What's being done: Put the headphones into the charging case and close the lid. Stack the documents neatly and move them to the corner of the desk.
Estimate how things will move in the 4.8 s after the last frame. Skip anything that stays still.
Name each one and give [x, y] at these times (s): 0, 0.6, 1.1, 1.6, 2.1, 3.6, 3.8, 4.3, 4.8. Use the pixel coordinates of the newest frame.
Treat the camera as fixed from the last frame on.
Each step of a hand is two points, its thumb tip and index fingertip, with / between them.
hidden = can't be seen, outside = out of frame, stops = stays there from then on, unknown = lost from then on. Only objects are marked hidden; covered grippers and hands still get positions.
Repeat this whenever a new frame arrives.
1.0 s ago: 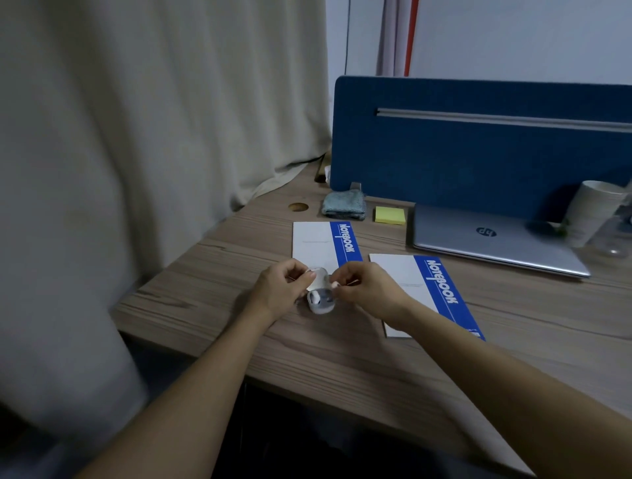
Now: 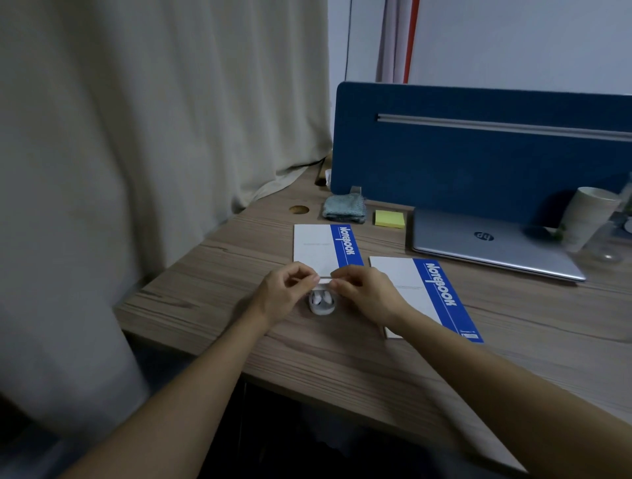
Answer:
white earbud charging case: [322, 299] [322, 299] [304, 297] [284, 291] stops
white and blue notebook: [425, 297] [425, 297] [425, 297] [425, 297] [431, 299] [330, 249] [329, 248] [343, 253] [374, 249]
left hand: [317, 276]/[318, 281] [331, 318]/[325, 282] [313, 308]/[313, 281] [300, 299]/[307, 271] [392, 289]/[382, 278] [297, 250]/[297, 250] [296, 244]/[296, 248] [313, 247]/[316, 250] [343, 243]/[348, 237]
right hand: [332, 279]/[331, 274] [337, 302]/[338, 289] [392, 292]/[388, 284] [430, 296]/[429, 285] [454, 286]/[455, 283] [357, 244]/[359, 241] [360, 241]/[358, 240] [376, 248]/[376, 253] [407, 248]/[407, 253]

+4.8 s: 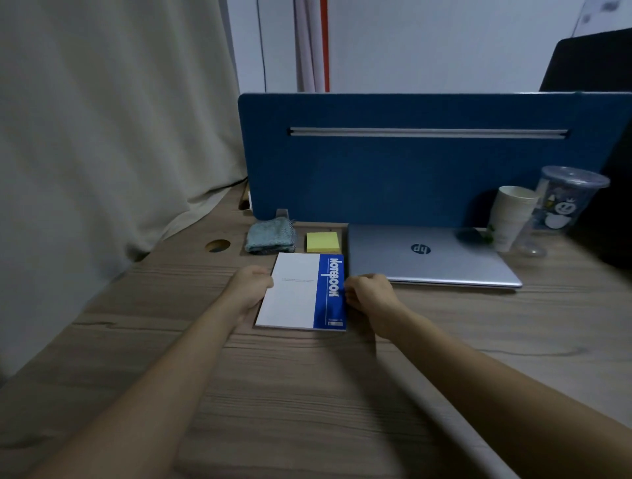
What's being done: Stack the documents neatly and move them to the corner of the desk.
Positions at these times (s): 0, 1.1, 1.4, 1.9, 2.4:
white earbud charging case: [181, 387] [181, 387] [187, 382] [239, 325] [312, 265]
left hand: [269, 285]/[274, 278] [229, 360]/[218, 338] [193, 411]/[199, 363] [244, 345]/[253, 315] [317, 277]/[322, 253]
right hand: [342, 282]/[344, 286] [358, 304]/[363, 310] [356, 319]/[352, 320] [364, 311]/[359, 314] [367, 276]/[361, 271]

